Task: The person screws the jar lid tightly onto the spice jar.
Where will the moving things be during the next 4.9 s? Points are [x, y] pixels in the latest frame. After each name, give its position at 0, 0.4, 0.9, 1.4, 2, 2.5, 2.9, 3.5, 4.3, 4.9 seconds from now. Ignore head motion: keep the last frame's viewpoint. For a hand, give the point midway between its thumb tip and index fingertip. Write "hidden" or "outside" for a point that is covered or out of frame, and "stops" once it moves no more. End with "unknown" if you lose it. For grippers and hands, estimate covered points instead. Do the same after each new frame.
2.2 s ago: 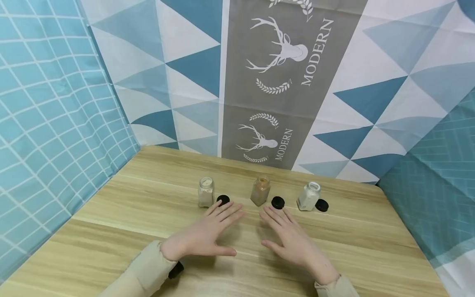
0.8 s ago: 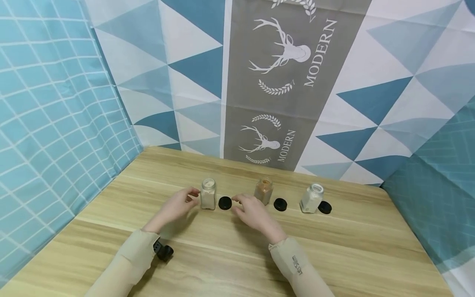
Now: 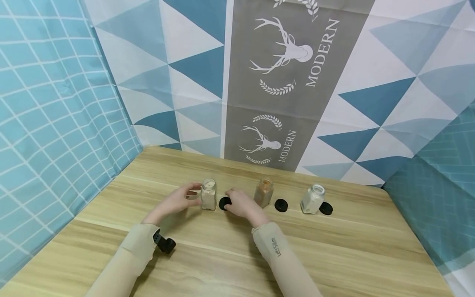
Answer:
black round jar lid: [225, 203] [224, 203] [224, 203] [225, 199] [227, 182] [220, 178] [216, 176] [214, 177] [209, 182] [209, 183]
right hand: [220, 200] [218, 201] [220, 205] [218, 200] [220, 183] [215, 178] [212, 176] [209, 176] [202, 184] [201, 185]

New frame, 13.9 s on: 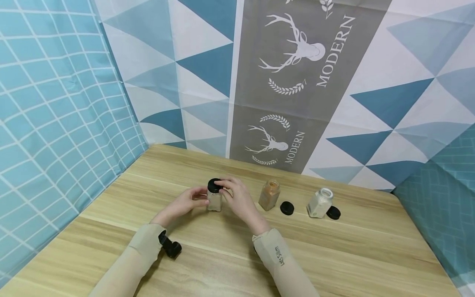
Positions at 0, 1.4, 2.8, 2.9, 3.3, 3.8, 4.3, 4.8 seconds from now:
left hand: [205, 197] [205, 197] [206, 197] [206, 197] [206, 197] [205, 196] [212, 183] [227, 182]
right hand: [212, 187] [213, 187] [211, 187] [211, 187] [212, 188] [214, 186] [236, 179] [258, 178]

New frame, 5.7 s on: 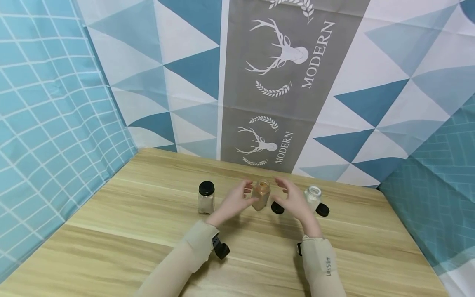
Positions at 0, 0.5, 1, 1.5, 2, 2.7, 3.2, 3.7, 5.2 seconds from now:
black round jar lid: [278, 207] [277, 207] [278, 207] [278, 207] [279, 190] [265, 183] stops
right hand: [270, 188] [272, 200] [273, 210] [274, 210] [275, 191] [261, 185] [259, 187] [259, 187] [263, 187]

